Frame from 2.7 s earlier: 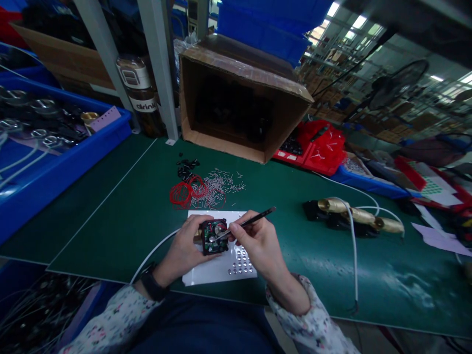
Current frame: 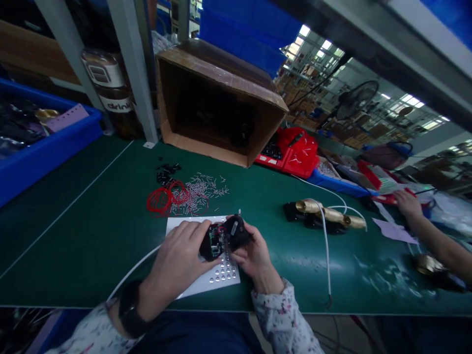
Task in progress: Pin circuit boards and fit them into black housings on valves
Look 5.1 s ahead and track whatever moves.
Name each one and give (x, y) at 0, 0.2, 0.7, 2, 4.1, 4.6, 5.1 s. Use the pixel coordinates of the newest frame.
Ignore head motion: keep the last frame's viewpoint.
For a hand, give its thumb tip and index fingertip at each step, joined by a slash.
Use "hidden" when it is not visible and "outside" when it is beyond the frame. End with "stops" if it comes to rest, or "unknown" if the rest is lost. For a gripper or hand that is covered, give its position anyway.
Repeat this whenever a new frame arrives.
brass valve with black housing and white cable: (211, 242) (216, 244) (208, 241) (188, 243) (188, 218) (191, 222) (194, 226)
black plastic housing cover: (236, 233) (231, 235) (217, 239) (187, 252) hidden hidden hidden
black tweezers: (240, 213) (236, 215) hidden (213, 244) (211, 220) (219, 231) (228, 247)
left hand: (216, 258)/(210, 225) (220, 259)/(218, 227) (216, 250)/(213, 227) (185, 249)/(187, 232) unknown
right hand: (244, 223)/(232, 219) (235, 229)/(226, 221) (215, 242)/(214, 221) (183, 270)/(195, 238) (200, 227)/(202, 223) unknown

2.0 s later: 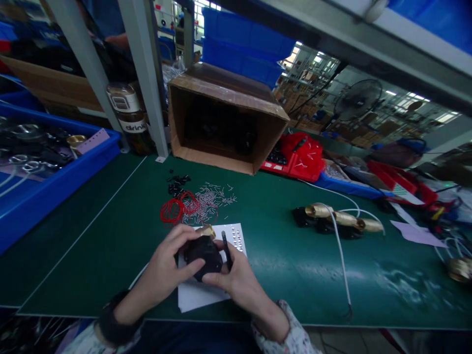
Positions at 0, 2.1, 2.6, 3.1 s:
brass valve with black housing and white cable: (204, 250) (202, 226) (205, 229) (209, 233)
black tweezers: (226, 251) (224, 227) (232, 238) (242, 252)
right hand: (201, 276)/(209, 245) (214, 234)/(215, 230) unknown

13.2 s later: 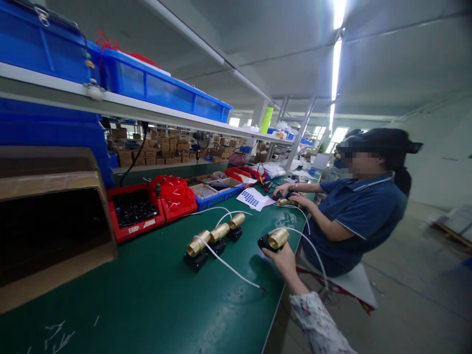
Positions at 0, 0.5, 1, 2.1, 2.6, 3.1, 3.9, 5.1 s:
brass valve with black housing and white cable: (275, 241) (264, 223) (250, 219) (247, 218) (246, 217) (247, 216) (247, 219) (247, 214)
black plastic housing cover: (265, 246) (260, 228) (252, 226) (247, 224) (247, 223) (247, 223) (248, 225) (247, 220)
brass valve with black housing and white cable: (198, 249) (198, 249) hidden (196, 250) (193, 250) (201, 245) (214, 238) (217, 231)
brass valve with black housing and white cable: (218, 236) (218, 236) (218, 236) (219, 237) (217, 236) (216, 236) (226, 230) (229, 223)
right hand: (265, 249)/(276, 241) (256, 229)/(266, 227) (246, 226)/(250, 224) (242, 225)/(244, 220) (241, 225)/(244, 219) (241, 225)/(245, 221) (242, 226)/(245, 223) (242, 221)/(246, 217)

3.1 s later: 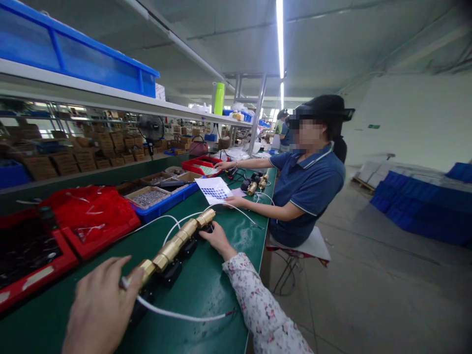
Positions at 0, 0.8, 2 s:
brass valve with black housing and white cable: (144, 282) (162, 266) (166, 253)
brass valve with black housing and white cable: (168, 258) (179, 248) (183, 237)
brass valve with black housing and white cable: (189, 235) (192, 234) (194, 226)

